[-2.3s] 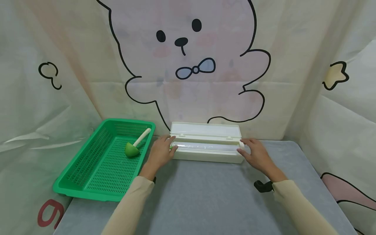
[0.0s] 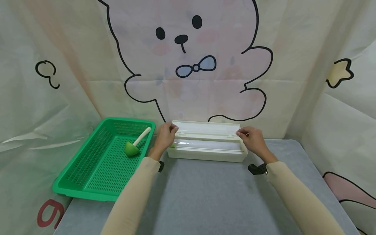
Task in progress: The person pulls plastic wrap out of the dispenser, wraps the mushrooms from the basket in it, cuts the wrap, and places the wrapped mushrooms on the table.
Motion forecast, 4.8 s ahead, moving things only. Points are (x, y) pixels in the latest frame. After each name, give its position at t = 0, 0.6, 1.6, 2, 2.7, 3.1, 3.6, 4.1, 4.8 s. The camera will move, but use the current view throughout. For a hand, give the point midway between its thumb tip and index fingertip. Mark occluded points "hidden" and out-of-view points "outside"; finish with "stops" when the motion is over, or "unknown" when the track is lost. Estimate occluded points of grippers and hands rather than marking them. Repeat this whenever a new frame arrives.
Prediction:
clear plastic wrap sheet: (207, 137) (208, 132) (209, 123) (210, 121) (211, 128) (210, 145) (211, 163) (210, 174) (208, 186)
left hand: (180, 128) (179, 119) (177, 103) (176, 98) (177, 112) (178, 136) (180, 168) (179, 198) (184, 200)
right hand: (240, 133) (244, 124) (252, 108) (256, 102) (259, 114) (254, 141) (253, 174) (248, 206) (235, 210)

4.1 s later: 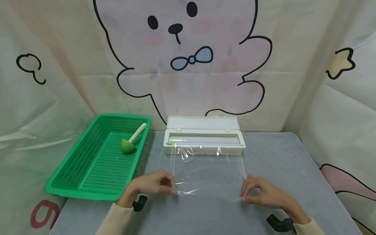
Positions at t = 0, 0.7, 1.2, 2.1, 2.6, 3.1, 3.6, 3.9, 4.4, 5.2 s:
clear plastic wrap sheet: (208, 171) (206, 183) stops
left hand: (176, 195) (182, 197) (180, 191) (172, 145) (163, 132) (140, 122) (128, 129) (127, 132) (129, 140) (129, 141)
right hand: (246, 202) (233, 206) (233, 193) stops

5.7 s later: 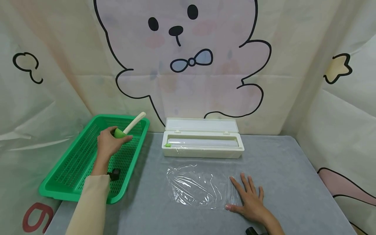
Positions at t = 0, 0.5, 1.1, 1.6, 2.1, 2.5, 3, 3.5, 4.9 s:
green-capped toy mushroom: (126, 131) (145, 134) (175, 161) (191, 173) (201, 174) stops
clear plastic wrap sheet: (203, 183) (203, 184) (204, 184) (205, 184) (207, 185) (208, 185) (208, 187) (204, 185) (206, 174)
left hand: (124, 131) (144, 134) (175, 162) (191, 175) (201, 176) (204, 175) (201, 175) (181, 202) (179, 187)

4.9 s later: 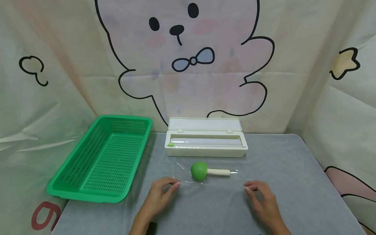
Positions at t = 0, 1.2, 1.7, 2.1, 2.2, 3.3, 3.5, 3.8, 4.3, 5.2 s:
green-capped toy mushroom: (205, 172) (206, 168) (205, 162) (205, 167) (204, 167) (204, 163) (204, 164) (204, 165) (204, 164) (203, 146)
clear plastic wrap sheet: (209, 173) (210, 165) (209, 163) (209, 163) (209, 163) (208, 161) (208, 162) (208, 164) (207, 163) (209, 146)
left hand: (182, 186) (179, 163) (178, 161) (178, 156) (178, 155) (182, 157) (182, 157) (181, 157) (183, 166) (184, 146)
right hand: (250, 191) (249, 168) (248, 164) (247, 159) (247, 157) (239, 157) (239, 158) (241, 159) (235, 166) (240, 144)

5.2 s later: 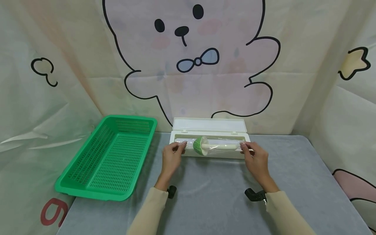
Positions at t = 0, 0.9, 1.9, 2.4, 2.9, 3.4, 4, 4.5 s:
green-capped toy mushroom: (207, 146) (211, 117) (214, 111) (213, 128) (211, 151) (208, 163) (207, 166) (207, 165)
clear plastic wrap sheet: (213, 146) (215, 120) (219, 113) (220, 129) (217, 156) (214, 167) (212, 168) (210, 168)
left hand: (188, 146) (188, 117) (186, 112) (186, 128) (186, 152) (186, 164) stops
right hand: (245, 145) (250, 118) (260, 110) (261, 127) (253, 154) (247, 168) (245, 166) (241, 168)

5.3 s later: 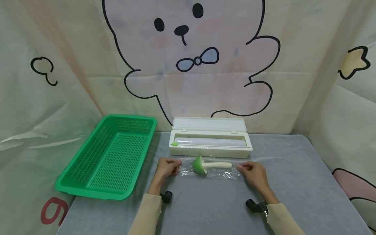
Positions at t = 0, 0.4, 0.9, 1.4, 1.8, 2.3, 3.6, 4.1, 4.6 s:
clear plastic wrap sheet: (210, 168) (189, 166) stops
small green slide cutter: (175, 144) (175, 144) (175, 144) (177, 144) (176, 144) (176, 144) (185, 145) (188, 145) (193, 145)
left hand: (183, 163) (175, 149) (179, 146) (175, 143) stops
right hand: (242, 168) (246, 164) (228, 156) (183, 144) (182, 147) (182, 147) (186, 146) (190, 146) (195, 146)

